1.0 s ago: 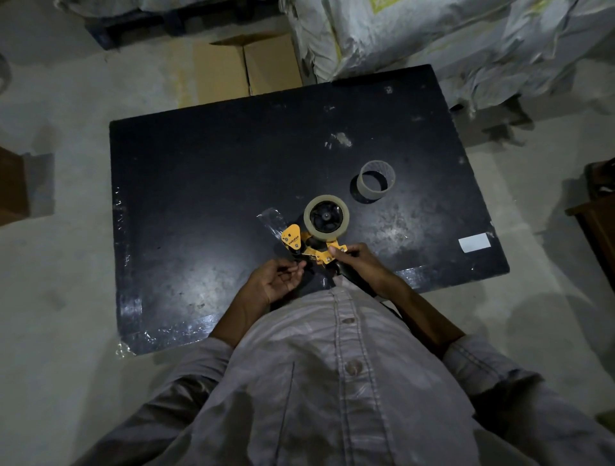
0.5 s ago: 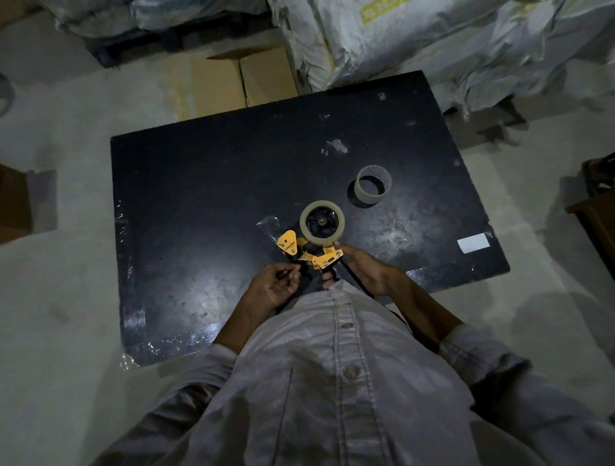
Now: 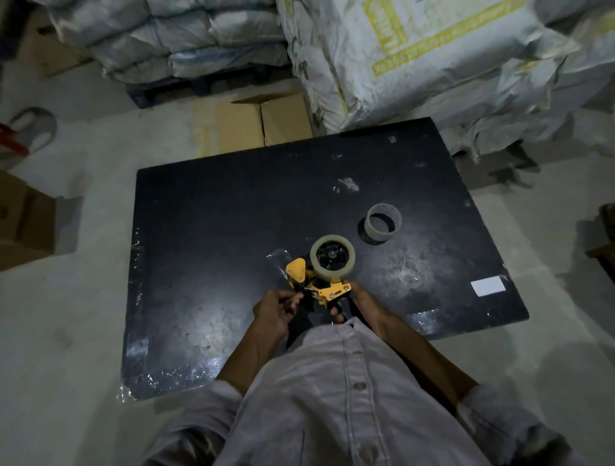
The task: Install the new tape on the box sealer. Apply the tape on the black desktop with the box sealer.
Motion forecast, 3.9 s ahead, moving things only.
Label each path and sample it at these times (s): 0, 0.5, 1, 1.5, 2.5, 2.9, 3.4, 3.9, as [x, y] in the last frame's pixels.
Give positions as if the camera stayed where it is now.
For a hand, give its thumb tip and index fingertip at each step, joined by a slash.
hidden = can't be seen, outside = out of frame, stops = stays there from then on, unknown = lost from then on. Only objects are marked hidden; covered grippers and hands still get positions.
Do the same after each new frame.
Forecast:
yellow tape dispenser with clear tape roll: [324, 275] [343, 256] [332, 262] [368, 273] [377, 294] [376, 297] [351, 313] [357, 299]
left hand: [291, 297]/[297, 293] [303, 278]/[305, 271] [289, 290]/[293, 280] [278, 265]/[263, 256] [302, 261]/[299, 261] [301, 256]/[297, 257] [310, 260]/[308, 257] [322, 251]/[320, 247]
right hand: [339, 279]/[326, 300] [365, 252]/[355, 291] [359, 257]/[348, 292] [382, 280]/[372, 304] [384, 321]/[378, 324] [389, 310]/[380, 343] [366, 329]/[372, 345] [369, 314]/[368, 323]

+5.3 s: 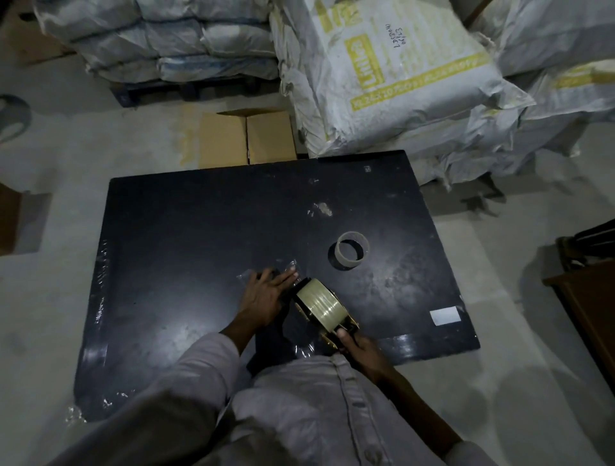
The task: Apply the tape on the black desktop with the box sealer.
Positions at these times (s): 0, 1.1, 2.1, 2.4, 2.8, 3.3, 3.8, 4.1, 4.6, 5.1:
yellow tape dispenser with clear tape roll: [325, 312] [355, 349] [420, 426] [413, 419] [412, 425] [411, 432] [395, 433] [390, 401] [382, 317] [368, 297]
left hand: [283, 301]/[295, 270] [310, 332]/[315, 298] [332, 394]/[354, 357] [332, 413]/[346, 371] [327, 438]/[332, 395] [338, 448]/[331, 399] [342, 437]/[324, 398] [334, 415]/[312, 388] [309, 372]/[287, 347] [294, 323]/[276, 300]
right hand: [339, 324]/[335, 341] [374, 363]/[376, 385] [439, 451]/outside [424, 437]/[422, 464] unknown

